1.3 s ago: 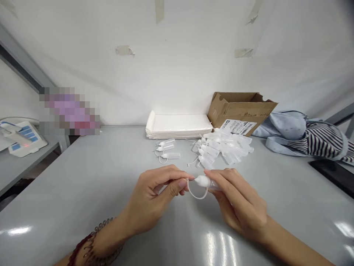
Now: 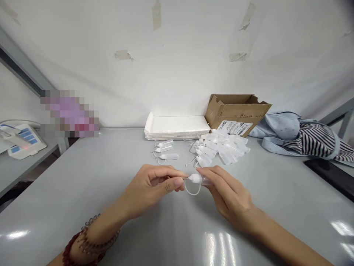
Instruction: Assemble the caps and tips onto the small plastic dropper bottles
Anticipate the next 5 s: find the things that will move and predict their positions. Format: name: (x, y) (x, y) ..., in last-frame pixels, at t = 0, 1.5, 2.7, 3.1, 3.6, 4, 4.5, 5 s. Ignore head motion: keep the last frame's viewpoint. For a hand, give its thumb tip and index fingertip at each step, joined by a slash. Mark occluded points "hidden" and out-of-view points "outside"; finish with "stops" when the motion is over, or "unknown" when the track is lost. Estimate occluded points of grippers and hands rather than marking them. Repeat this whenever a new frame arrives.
small plastic dropper bottle with tethered cap: (200, 180) (201, 184) (202, 189) (204, 179) (205, 181) (205, 182) (203, 185) (202, 179)
left hand: (183, 179)/(191, 183) (183, 180)/(189, 193) (187, 186)/(191, 204) (184, 175)/(193, 190) (184, 175)/(190, 193) (185, 176)/(188, 196) (186, 177)/(188, 196) (186, 172)/(188, 187)

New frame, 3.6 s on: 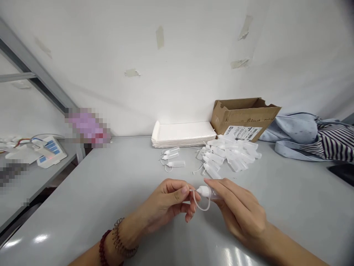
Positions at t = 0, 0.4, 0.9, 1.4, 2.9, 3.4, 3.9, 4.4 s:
small plastic dropper bottle with tethered cap: (209, 193) (209, 195) (208, 197) (208, 191) (179, 162) (180, 168) stops
small plastic dropper bottle with tethered cap: (211, 171) (211, 171) (211, 171) (211, 171) (208, 175) (201, 184) (205, 185) (201, 193)
left hand: (190, 185)/(197, 204) (192, 186)/(195, 206) (192, 186)/(196, 206) (192, 181)/(195, 196) (178, 175)/(179, 167) (190, 182)/(190, 168) (182, 173)/(185, 171) (188, 181)/(187, 178)
right hand: (220, 194)/(205, 183) (219, 195)/(204, 183) (218, 196)/(202, 184) (218, 190)/(203, 180) (212, 180)/(209, 177) (205, 186)/(198, 178) (208, 183)/(199, 180) (205, 190)/(194, 183)

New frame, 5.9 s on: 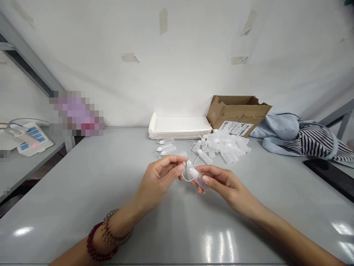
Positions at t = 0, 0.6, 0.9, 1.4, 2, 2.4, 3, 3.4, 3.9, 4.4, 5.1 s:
small plastic dropper bottle with tethered cap: (199, 178) (198, 177) (198, 177) (196, 181) (197, 184) (195, 187) (195, 190) (196, 189) (157, 125) (178, 152) (181, 156)
small plastic dropper bottle with tethered cap: (189, 167) (189, 167) (189, 167) (189, 167) (189, 167) (189, 167) (189, 167) (189, 167) (189, 167) (192, 172) (208, 172)
left hand: (183, 165)/(188, 162) (183, 168)/(188, 165) (182, 167)/(188, 166) (184, 169)/(189, 171) (195, 191)/(196, 164) (195, 196)/(197, 167) (192, 197)/(198, 172) (188, 174)/(192, 174) (150, 143)/(151, 139) (164, 151)/(168, 150) (188, 173)/(193, 177)
right hand: (202, 177)/(192, 175) (202, 174)/(193, 174) (202, 175)/(193, 175) (197, 178)/(188, 178) (196, 176)/(191, 167) (195, 180)/(191, 169) (194, 183)/(195, 170) (192, 187)/(195, 170) (195, 183)/(191, 163) (195, 179)/(187, 172) (208, 169)/(203, 158)

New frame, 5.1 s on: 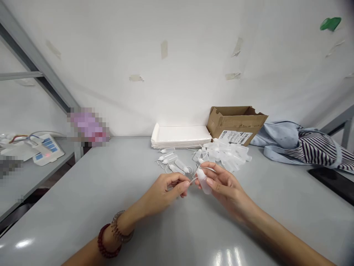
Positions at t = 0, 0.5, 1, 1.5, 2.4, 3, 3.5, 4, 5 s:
small plastic dropper bottle with tethered cap: (204, 181) (201, 180) (199, 185) (199, 185) (200, 192) (201, 181) (202, 183) (196, 179) (175, 161)
left hand: (188, 182)/(193, 187) (183, 176)/(183, 179) (185, 178)/(186, 183) (186, 181)/(188, 188) (188, 191)/(191, 200) (183, 181)/(190, 173) (185, 189)/(193, 177) (179, 175)/(182, 179) (182, 181)/(186, 180)
right hand: (206, 178)/(201, 167) (204, 177)/(198, 175) (201, 181)/(197, 180) (201, 183)/(197, 183) (201, 194)/(197, 193) (203, 186)/(197, 178) (203, 189)/(196, 180) (203, 182)/(200, 172) (212, 167)/(208, 161)

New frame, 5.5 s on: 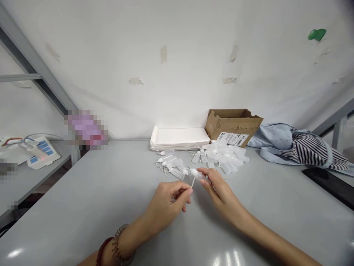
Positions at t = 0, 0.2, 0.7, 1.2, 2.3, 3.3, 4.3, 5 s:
small plastic dropper bottle with tethered cap: (199, 174) (198, 175) (200, 175) (198, 181) (198, 182) (198, 184) (198, 182) (199, 179)
left hand: (191, 190)/(193, 199) (184, 184)/(186, 191) (181, 178)/(182, 181) (180, 178)/(185, 180) (180, 178)/(186, 180) (183, 181)/(186, 183) (182, 180)/(187, 184) (183, 184)/(188, 175)
right hand: (203, 180)/(197, 172) (204, 179)/(195, 174) (206, 180)/(198, 173) (204, 185)/(195, 178) (207, 186)/(198, 178) (209, 195)/(197, 184) (210, 195)/(193, 179) (213, 187)/(198, 172)

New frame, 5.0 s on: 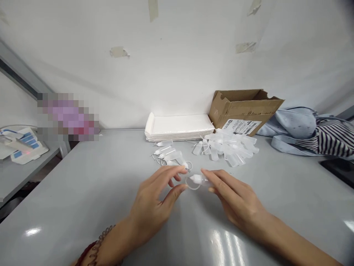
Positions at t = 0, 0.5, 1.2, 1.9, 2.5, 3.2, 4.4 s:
small plastic dropper bottle with tethered cap: (202, 180) (204, 178) (196, 181) (171, 156) stops
small plastic dropper bottle with tethered cap: hidden hidden hidden (238, 150) (218, 162) (210, 177) (200, 198)
left hand: (182, 183)/(188, 173) (183, 193)/(191, 173) (181, 177)/(184, 180) (165, 163)/(168, 161) (186, 179)/(187, 167) (185, 183)/(186, 189) (181, 179)/(189, 179)
right hand: (218, 186)/(200, 170) (215, 184)/(204, 168) (207, 187)/(195, 175) (231, 153)/(234, 145) (218, 169)/(217, 160) (213, 178)/(203, 171) (200, 197)/(189, 186)

